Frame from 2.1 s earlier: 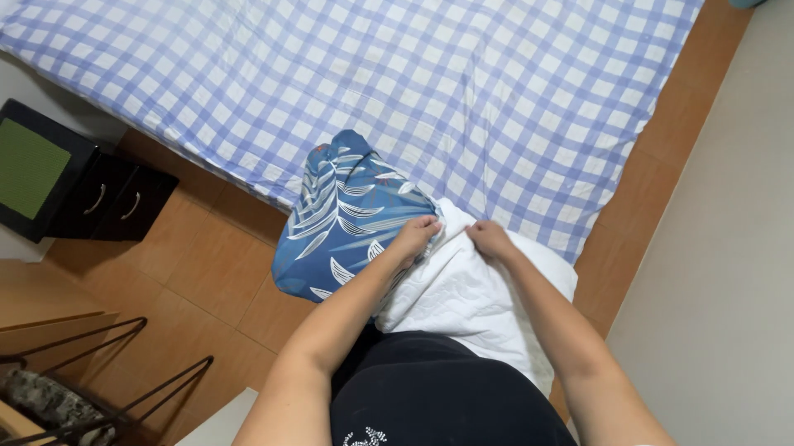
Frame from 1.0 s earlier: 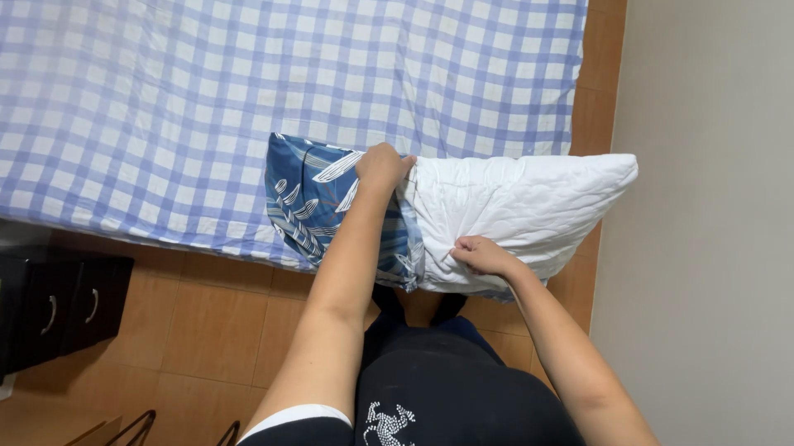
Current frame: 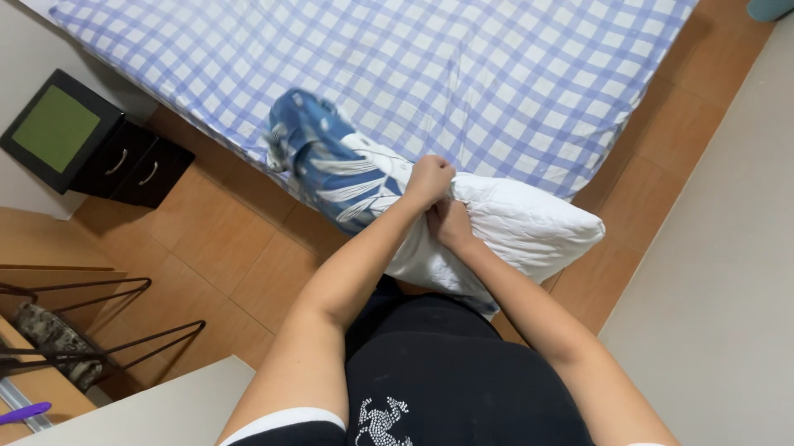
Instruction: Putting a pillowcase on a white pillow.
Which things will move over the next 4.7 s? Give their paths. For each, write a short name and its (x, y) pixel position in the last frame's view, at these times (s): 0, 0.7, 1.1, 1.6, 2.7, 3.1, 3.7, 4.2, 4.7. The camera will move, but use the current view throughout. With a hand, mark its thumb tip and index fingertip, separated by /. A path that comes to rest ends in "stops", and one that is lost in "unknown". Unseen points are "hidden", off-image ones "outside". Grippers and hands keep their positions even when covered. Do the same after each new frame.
white quilted pillow: (490, 233) (494, 208) (476, 183) (496, 174) (484, 164) (476, 160) (483, 144) (504, 170) (504, 170)
blue leaf-print pillowcase: (337, 167) (372, 111) (364, 103) (366, 104) (374, 97) (367, 96) (361, 114) (368, 125) (367, 123)
left hand: (453, 168)/(450, 172) (430, 155)/(428, 147) (428, 143)/(423, 136) (446, 126)/(447, 119) (389, 171)/(386, 160) (376, 165)/(374, 164) (415, 168)/(418, 161) (430, 203)/(426, 186) (427, 170)/(421, 163)
right hand: (426, 205)/(429, 204) (481, 142)/(482, 144) (468, 142)/(480, 133) (452, 158)/(463, 141) (427, 206)/(421, 221) (420, 182)/(416, 190) (425, 175)/(419, 180) (448, 142)/(445, 150) (436, 117)/(448, 127)

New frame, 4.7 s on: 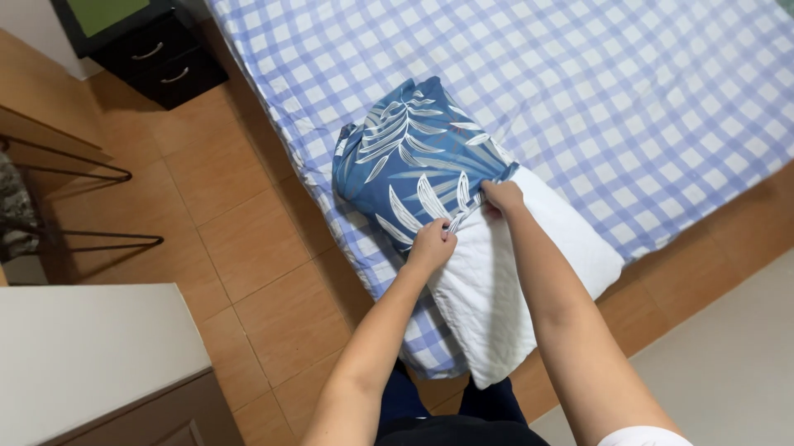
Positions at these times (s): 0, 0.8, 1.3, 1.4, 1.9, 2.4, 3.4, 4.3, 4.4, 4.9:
white quilted pillow: (509, 260) (509, 260) (509, 260) (509, 260) (668, 209) (541, 250) (523, 259) (535, 267) stops
blue leaf-print pillowcase: (416, 159) (419, 188) (415, 185) (422, 184) (537, 90) (444, 163) (418, 159) (442, 168) (436, 174) (434, 165)
left hand: (450, 234)/(448, 224) (471, 281)/(466, 284) (475, 281)/(470, 283) (474, 273)/(468, 275) (506, 208)/(509, 201) (443, 235)/(445, 233) (472, 196)/(473, 190) (504, 226)/(512, 220) (497, 228)/(505, 218) (517, 195)/(492, 185)
right hand: (483, 182)/(490, 197) (512, 196)/(509, 201) (507, 204)/(510, 211) (515, 197)/(517, 201) (607, 154)/(595, 156) (460, 273)/(452, 270) (482, 224)/(487, 211) (498, 236)/(491, 236) (520, 222)/(510, 215) (521, 201)/(541, 194)

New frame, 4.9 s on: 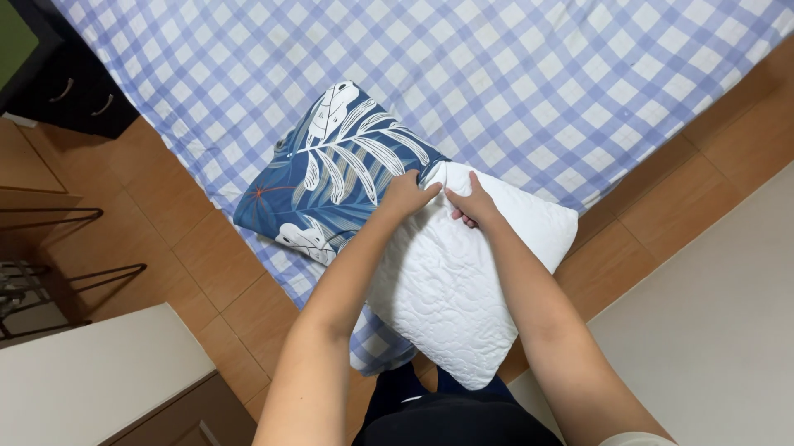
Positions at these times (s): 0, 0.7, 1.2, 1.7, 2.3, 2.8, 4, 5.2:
white quilted pillow: (465, 260) (466, 260) (463, 254) (463, 250) (460, 262) (468, 266) (447, 271) (447, 271)
blue leaf-print pillowcase: (337, 171) (335, 166) (345, 166) (336, 169) (334, 181) (334, 186) (312, 197) (332, 190)
left hand: (437, 186)/(414, 176) (445, 163)/(439, 169) (443, 210)/(444, 178) (374, 239)/(373, 230) (370, 233)/(371, 231) (385, 271)/(396, 262) (282, 257)/(281, 250) (289, 256)/(288, 271)
right hand: (445, 191)/(475, 172) (447, 197)/(448, 188) (453, 185)/(454, 182) (410, 247)/(410, 247) (400, 279)/(417, 259) (399, 269)/(392, 267) (371, 265)/(372, 264) (349, 279)/(341, 292)

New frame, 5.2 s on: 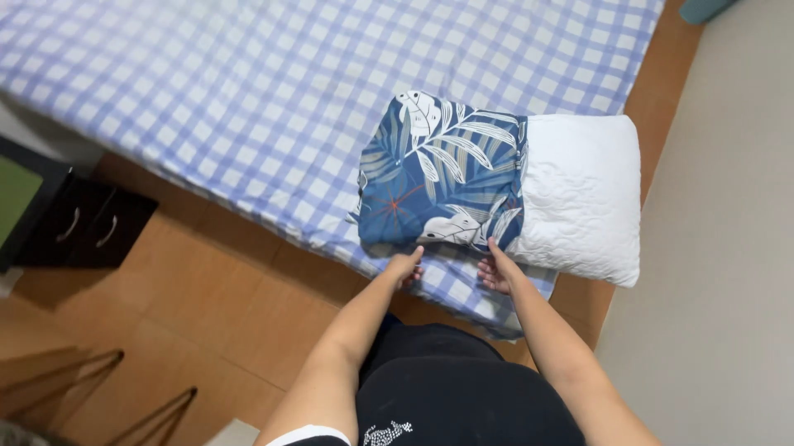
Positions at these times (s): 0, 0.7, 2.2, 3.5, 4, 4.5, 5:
white quilted pillow: (571, 196) (576, 171) (556, 173) (582, 117) (584, 122) (567, 129) (554, 110)
blue leaf-print pillowcase: (440, 173) (414, 142) (394, 100) (483, 31) (465, 50) (466, 50) (439, 64)
left hand: (422, 248)/(422, 266) (383, 138)/(396, 156) (496, 105)/(491, 109) (549, 80)/(542, 79) (499, 102)/(498, 99) (520, 98)/(517, 102) (505, 100)/(501, 103)
right hand: (489, 239)/(480, 259) (505, 158)/(491, 170) (514, 188)/(530, 142) (583, 75)/(578, 62) (544, 130)/(566, 87) (524, 118)/(523, 110) (526, 90)/(524, 89)

